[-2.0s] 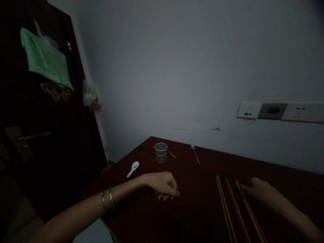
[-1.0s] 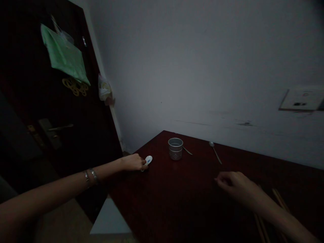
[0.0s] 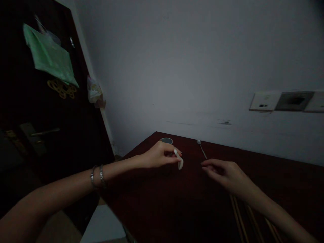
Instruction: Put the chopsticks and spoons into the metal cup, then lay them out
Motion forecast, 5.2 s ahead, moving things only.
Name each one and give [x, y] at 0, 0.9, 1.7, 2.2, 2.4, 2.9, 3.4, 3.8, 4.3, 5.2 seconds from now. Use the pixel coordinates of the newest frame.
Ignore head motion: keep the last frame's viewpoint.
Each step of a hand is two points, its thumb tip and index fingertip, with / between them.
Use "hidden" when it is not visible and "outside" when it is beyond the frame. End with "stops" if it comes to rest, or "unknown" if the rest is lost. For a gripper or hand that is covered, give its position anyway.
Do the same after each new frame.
white ceramic soup spoon: [179, 160] [226, 170] [274, 179] [275, 187] [276, 189] [269, 190] [268, 191] [267, 190] [267, 190] [272, 199]
left hand: [180, 161]/[181, 160] [230, 162]/[229, 164] [222, 159]/[218, 165] unknown
right hand: [206, 168]/[202, 167] [232, 150]/[232, 156] [273, 157]/[277, 166] [269, 164]/[276, 174] [269, 165]/[275, 174] [262, 166]/[267, 174] [260, 169]/[263, 175] [262, 171]/[263, 176] [276, 172]/[273, 173] [268, 179]/[265, 177]

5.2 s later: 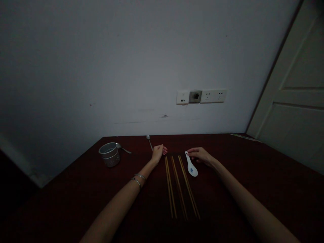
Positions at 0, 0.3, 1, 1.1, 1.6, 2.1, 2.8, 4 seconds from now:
left hand: [163, 144]/[166, 150] [163, 144]/[167, 150] [164, 145]/[167, 151] [163, 144]/[165, 150] [132, 145]/[133, 143] [132, 149]/[133, 150] [131, 152]/[131, 153] [135, 151]/[135, 148]
right hand: [187, 154]/[187, 153] [188, 155]/[187, 154] [196, 148]/[194, 151] stops

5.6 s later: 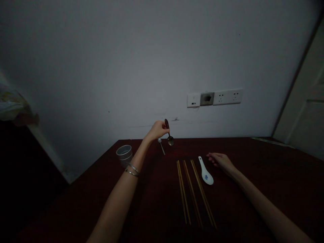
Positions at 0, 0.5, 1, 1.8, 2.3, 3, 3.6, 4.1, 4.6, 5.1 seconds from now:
metal spoon with wide handle: [169, 133] [175, 144] [177, 146] [189, 154] [195, 157] [217, 162] [217, 167] [217, 167] stops
left hand: [169, 131]/[170, 131] [176, 140]/[175, 141] [178, 143]/[178, 144] [189, 153]/[188, 153] [194, 157]/[193, 157] [169, 146]/[170, 147] [166, 149]/[167, 150] stops
right hand: [209, 154]/[207, 157] [209, 154]/[207, 156] [209, 153]/[207, 155] [192, 141]/[190, 140] [191, 143]/[191, 144] [212, 149]/[212, 149] [212, 154]/[211, 154] [210, 155]/[210, 155] [209, 157]/[210, 158] [211, 159]/[210, 159]

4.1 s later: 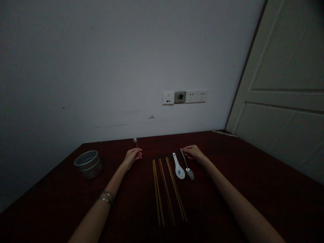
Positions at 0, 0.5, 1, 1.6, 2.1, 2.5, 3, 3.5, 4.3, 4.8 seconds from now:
long thin metal spoon: [137, 145] [137, 145] [137, 145] [137, 145] [137, 145] [137, 145] [138, 144] [139, 137] [141, 136] [149, 136]
left hand: [141, 150]/[142, 151] [141, 150]/[142, 151] [141, 150]/[142, 151] [141, 150]/[142, 151] [136, 145]/[134, 147] [137, 144]/[135, 144] [139, 144]/[138, 145] [141, 135]/[140, 137] [144, 132]/[144, 135] [152, 133]/[152, 134]
right hand: [182, 151]/[182, 151] [182, 153]/[183, 153] [183, 155]/[182, 154] [187, 150]/[186, 152] [188, 150]/[186, 151] [188, 149]/[186, 151] [187, 149]/[187, 151] [187, 150]/[186, 151] [178, 142]/[177, 142] [162, 144]/[157, 142]

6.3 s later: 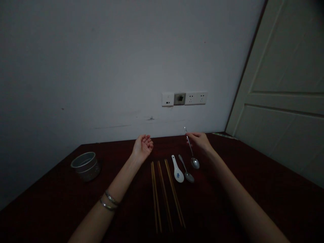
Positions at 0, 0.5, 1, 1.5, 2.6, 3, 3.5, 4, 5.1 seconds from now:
long thin metal spoon: [191, 149] [194, 164] [193, 165] hidden [194, 169] [193, 169] [194, 170] stops
left hand: [146, 136]/[147, 137] [146, 137]/[146, 137] [144, 137]/[144, 137] [144, 138]/[144, 138] [144, 138]/[143, 138] [144, 139]/[143, 138] [144, 139]/[143, 138] [144, 139]/[143, 138] [135, 148]/[137, 150]
right hand: [186, 133]/[186, 137] [185, 148]/[186, 151] [186, 150]/[187, 152] unknown

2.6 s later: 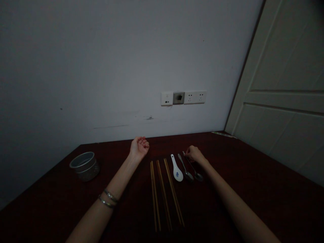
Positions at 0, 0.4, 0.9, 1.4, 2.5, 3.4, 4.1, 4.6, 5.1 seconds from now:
metal cup: [85, 167] [85, 167] [85, 167] [85, 167] [85, 167] [85, 167] [85, 167] [85, 168] [93, 162]
left hand: [143, 138]/[142, 138] [143, 138]/[142, 138] [143, 138]/[142, 138] [143, 139]/[142, 138] [134, 148]/[136, 149] [130, 145]/[133, 148] [80, 167]/[75, 148] [87, 167]/[76, 150] [97, 159]/[86, 143]
right hand: [185, 156]/[186, 156] [184, 156]/[186, 156] [184, 157]/[186, 156] [183, 158]/[187, 157] [191, 150]/[193, 155] stops

